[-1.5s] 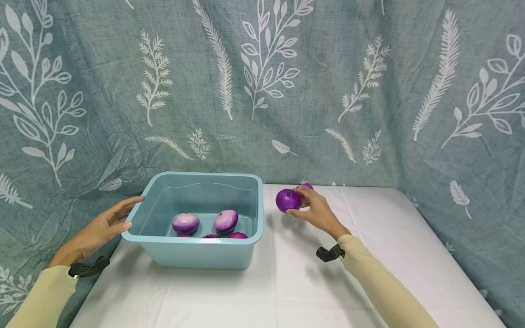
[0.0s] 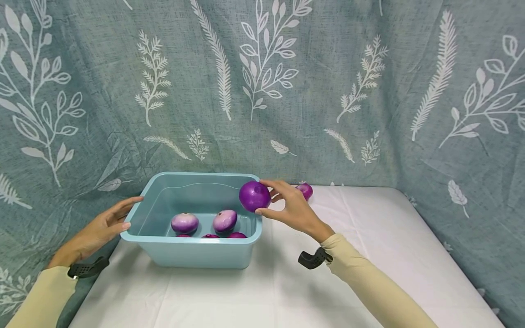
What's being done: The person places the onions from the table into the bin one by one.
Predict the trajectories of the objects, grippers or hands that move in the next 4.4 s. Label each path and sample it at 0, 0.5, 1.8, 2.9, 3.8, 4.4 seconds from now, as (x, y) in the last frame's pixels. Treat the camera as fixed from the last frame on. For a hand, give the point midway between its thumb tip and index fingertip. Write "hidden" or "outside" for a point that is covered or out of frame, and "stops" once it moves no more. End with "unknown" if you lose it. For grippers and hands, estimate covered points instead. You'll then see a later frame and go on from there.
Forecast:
dark purple onion: (254, 196) (239, 222) stops
right hand: (264, 196) (259, 204) (304, 189) stops

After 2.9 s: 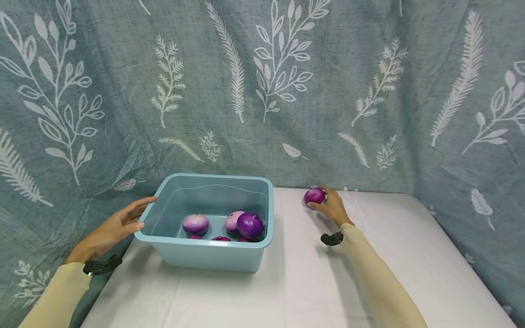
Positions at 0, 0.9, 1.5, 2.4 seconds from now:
magenta onion: (315, 197) (317, 197) (315, 196) (300, 189)
right hand: (319, 194) (321, 194) (319, 193) (305, 189)

